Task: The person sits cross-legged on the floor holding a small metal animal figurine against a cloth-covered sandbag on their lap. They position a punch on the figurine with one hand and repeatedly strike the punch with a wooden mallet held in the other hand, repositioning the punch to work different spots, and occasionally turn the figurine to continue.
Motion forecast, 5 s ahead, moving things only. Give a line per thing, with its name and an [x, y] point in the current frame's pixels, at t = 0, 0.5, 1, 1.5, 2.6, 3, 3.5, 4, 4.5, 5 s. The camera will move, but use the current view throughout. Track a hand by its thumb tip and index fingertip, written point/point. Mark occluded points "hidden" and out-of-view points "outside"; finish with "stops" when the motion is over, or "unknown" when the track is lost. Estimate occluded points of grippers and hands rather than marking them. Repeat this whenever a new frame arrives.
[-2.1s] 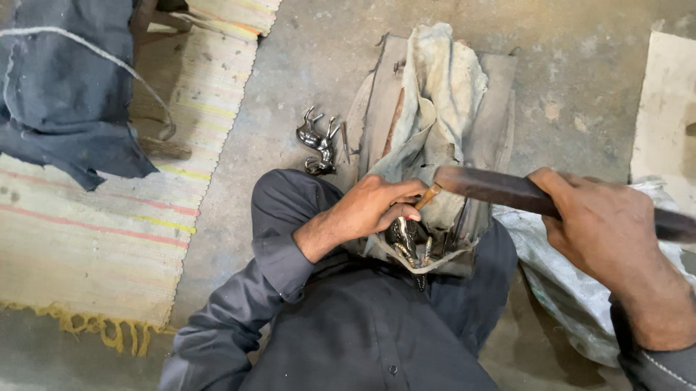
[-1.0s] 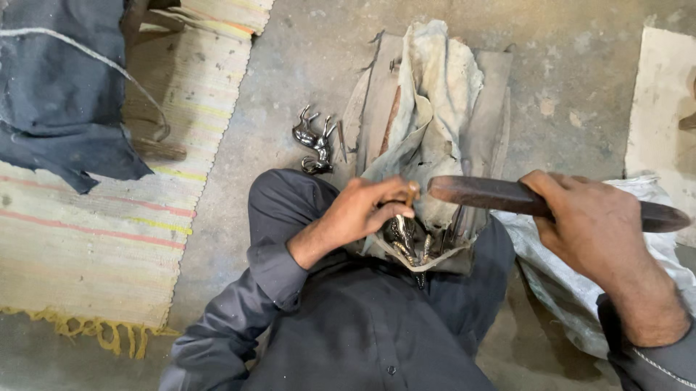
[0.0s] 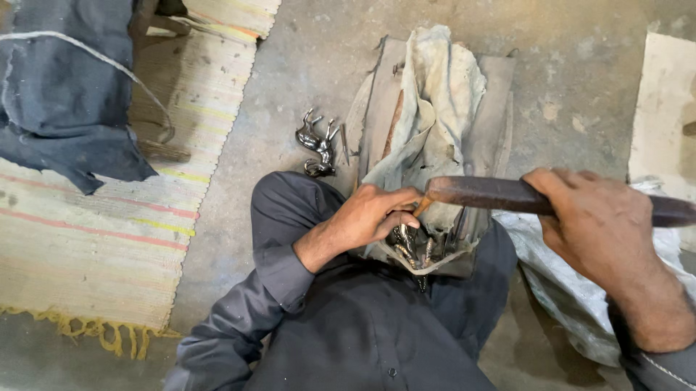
dark wooden mallet stick: [560, 200] [580, 180] [488, 232] [426, 246] [464, 229] [496, 217] [538, 151] [546, 129] [533, 147] [553, 163]
small punch with orange-brown handle: [419, 209] [416, 204] [398, 168] [464, 183] [403, 165] [412, 169] [417, 173] [421, 176] [420, 175] [426, 178]
engraved metal animal figurine: [406, 240] [406, 241] [405, 229] [398, 235] [393, 225] [394, 228] [394, 233] [392, 238] [398, 233] [396, 240]
left hand: [410, 216]/[422, 199] [415, 220]/[419, 196] [409, 185]/[406, 165] [463, 200]/[464, 181] [414, 184]/[408, 160] [422, 187]/[406, 158] [422, 190]/[410, 165] [425, 194]/[415, 163] [429, 189]/[415, 163] [431, 195]/[422, 162]
right hand: [546, 208]/[536, 180] [549, 187]/[579, 174] [459, 258]/[464, 214] [393, 259]/[411, 238] [435, 246]/[437, 241] [477, 224]/[472, 203] [516, 165]/[511, 138] [518, 150]/[540, 132] [511, 166]/[517, 140] [537, 170]/[525, 156]

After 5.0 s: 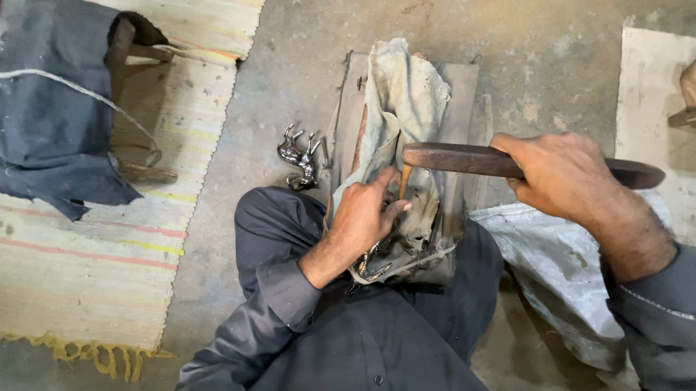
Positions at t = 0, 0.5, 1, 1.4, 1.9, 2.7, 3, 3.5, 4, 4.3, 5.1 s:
dark wooden mallet stick: [530, 164] [527, 176] [527, 158] [542, 133] [541, 179] [545, 183] [548, 185] [550, 174] [552, 170] [543, 205] [541, 190]
small punch with orange-brown handle: [403, 186] [409, 190] [403, 190] [406, 193] [404, 194] [414, 205] [403, 196] [404, 199] [410, 207] [412, 211] [402, 203]
left hand: [409, 202]/[398, 170] [411, 209]/[402, 181] [408, 207]/[399, 177] [412, 209]/[404, 184] [408, 211]/[401, 185] [416, 217]/[411, 196] [407, 214]/[400, 190] [408, 217]/[398, 194] [413, 223]/[407, 200] [415, 228]/[408, 205] [406, 222]/[400, 198]
right hand: [514, 172]/[501, 159] [514, 185]/[503, 167] [516, 174]/[505, 151] [510, 155]/[534, 137] [524, 191]/[518, 166] [531, 197]/[526, 173] [530, 197]/[526, 171] [530, 186]/[522, 162] [525, 189]/[537, 166] [531, 215]/[527, 190] [525, 200]/[524, 174]

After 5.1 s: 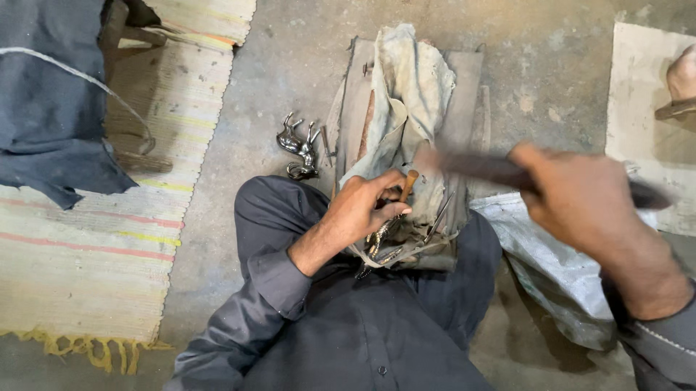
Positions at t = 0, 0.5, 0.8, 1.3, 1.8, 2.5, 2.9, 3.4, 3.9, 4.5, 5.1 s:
dark wooden mallet stick: [542, 178] [539, 179] [542, 197] [534, 185] [538, 166] [547, 187] [538, 182] [542, 184] [550, 192] [553, 197] [554, 214]
left hand: [410, 210]/[403, 186] [412, 215]/[406, 192] [415, 220]/[410, 195] [402, 213]/[400, 188] [406, 218]/[399, 194] [404, 219]/[407, 194] [404, 222]/[400, 197] [404, 222]/[402, 197] [405, 224]/[402, 200] [407, 223]/[403, 197] [404, 216]/[405, 193]
right hand: [526, 188]/[526, 162] [524, 186]/[526, 161] [530, 206]/[522, 181] [517, 192]/[521, 168] [526, 188]/[519, 161] [533, 200]/[540, 174] [528, 199]/[516, 171] [529, 194]/[524, 169] [531, 201]/[533, 178] [535, 208]/[528, 183] [530, 222]/[514, 198]

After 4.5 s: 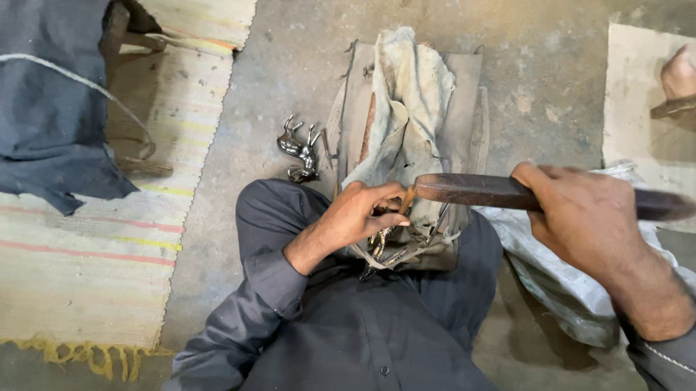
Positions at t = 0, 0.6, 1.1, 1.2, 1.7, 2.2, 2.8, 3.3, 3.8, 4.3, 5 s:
dark wooden mallet stick: [552, 195] [554, 213] [538, 205] [538, 205] [600, 169] [541, 197] hidden hidden hidden hidden hidden
small punch with orange-brown handle: [405, 204] [399, 199] [407, 205] [407, 205] [407, 204] [400, 203] [353, 239] [356, 260] [352, 293] [366, 276] [352, 246]
engraved metal animal figurine: [384, 236] [387, 233] [384, 235] [384, 234] [384, 235] [383, 234] [391, 222] [384, 228] [403, 223] [398, 207] [382, 209]
thin grey cloth strap: [386, 266] [386, 266] [386, 266] [386, 266] [386, 266] [386, 266] [387, 268] [384, 261] [378, 279] [384, 265] [366, 233]
left hand: [408, 224]/[404, 198] [406, 216]/[406, 193] [411, 223]/[408, 197] [410, 223]/[407, 198] [410, 224]/[406, 201] [403, 221]/[406, 197] [362, 259]/[358, 242] [374, 282]/[355, 260] [369, 294]/[360, 280] [388, 272]/[379, 263] [364, 233]/[365, 224]
right hand: [535, 207]/[528, 182] [530, 220]/[514, 197] [522, 216]/[519, 194] [523, 214]/[518, 189] [543, 178]/[568, 173] [530, 206]/[542, 186] [478, 285]/[487, 280] [417, 226]/[385, 204] [417, 225]/[413, 198] [384, 219]/[406, 206] [370, 231]/[388, 199]

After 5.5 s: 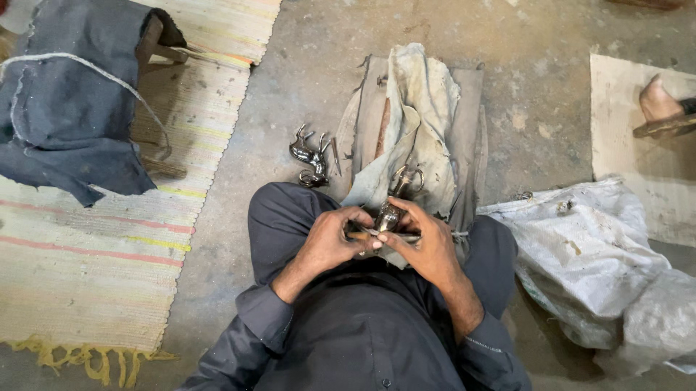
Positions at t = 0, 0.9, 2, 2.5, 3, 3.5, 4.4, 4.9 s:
dark wooden mallet stick: hidden hidden [509, 314] [531, 187] [527, 185] [529, 169] [534, 167] [528, 174]
small punch with orange-brown handle: [357, 236] [351, 194] [406, 197] [408, 196] [411, 198] [411, 198] [405, 198] [402, 202]
engraved metal animal figurine: [389, 213] [393, 222] stops
thin grey cloth strap: [376, 234] [407, 244] stops
left hand: [380, 245]/[370, 223] [360, 203]/[357, 185] [411, 217]/[410, 186] [413, 214]/[408, 191] [418, 216]/[411, 192] [413, 216]/[408, 193] [410, 216]/[409, 189] [402, 217]/[404, 192]
right hand: [380, 237]/[390, 198] [381, 244]/[387, 203] [500, 291]/[494, 293] [507, 203]/[515, 179] [513, 201]/[500, 167] [504, 185]/[506, 156] [523, 184]/[500, 148] [516, 192]/[497, 163]

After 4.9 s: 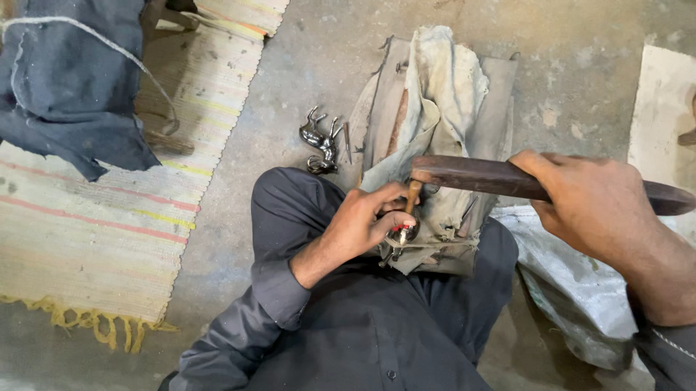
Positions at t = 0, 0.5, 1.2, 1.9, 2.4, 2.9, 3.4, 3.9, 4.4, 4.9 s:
dark wooden mallet stick: [552, 184] [552, 197] [572, 206] [577, 223] [564, 235] [570, 226] [543, 193] [553, 172] [549, 180] [551, 181]
small punch with orange-brown handle: [411, 201] [429, 204] [433, 210] [433, 210] [436, 215] [425, 206] [425, 198] stops
engraved metal animal figurine: [402, 226] [405, 224] [412, 191] [410, 190] [410, 190] [402, 231] stops
left hand: [409, 217]/[414, 191] [428, 222]/[424, 198] [430, 228]/[426, 205] [429, 226]/[425, 204] [425, 229]/[428, 208] [425, 221]/[422, 200] [421, 216]/[421, 187] [424, 213]/[422, 192] [424, 215]/[425, 189] [421, 216]/[427, 187]
right hand: [536, 201]/[519, 167] [534, 209]/[537, 180] [560, 215]/[561, 184] [561, 235]/[558, 203] [553, 248]/[557, 219] [542, 233]/[568, 223] [527, 207]/[538, 180] [534, 194]/[558, 175] [536, 200]/[549, 178] [538, 199]/[544, 171]

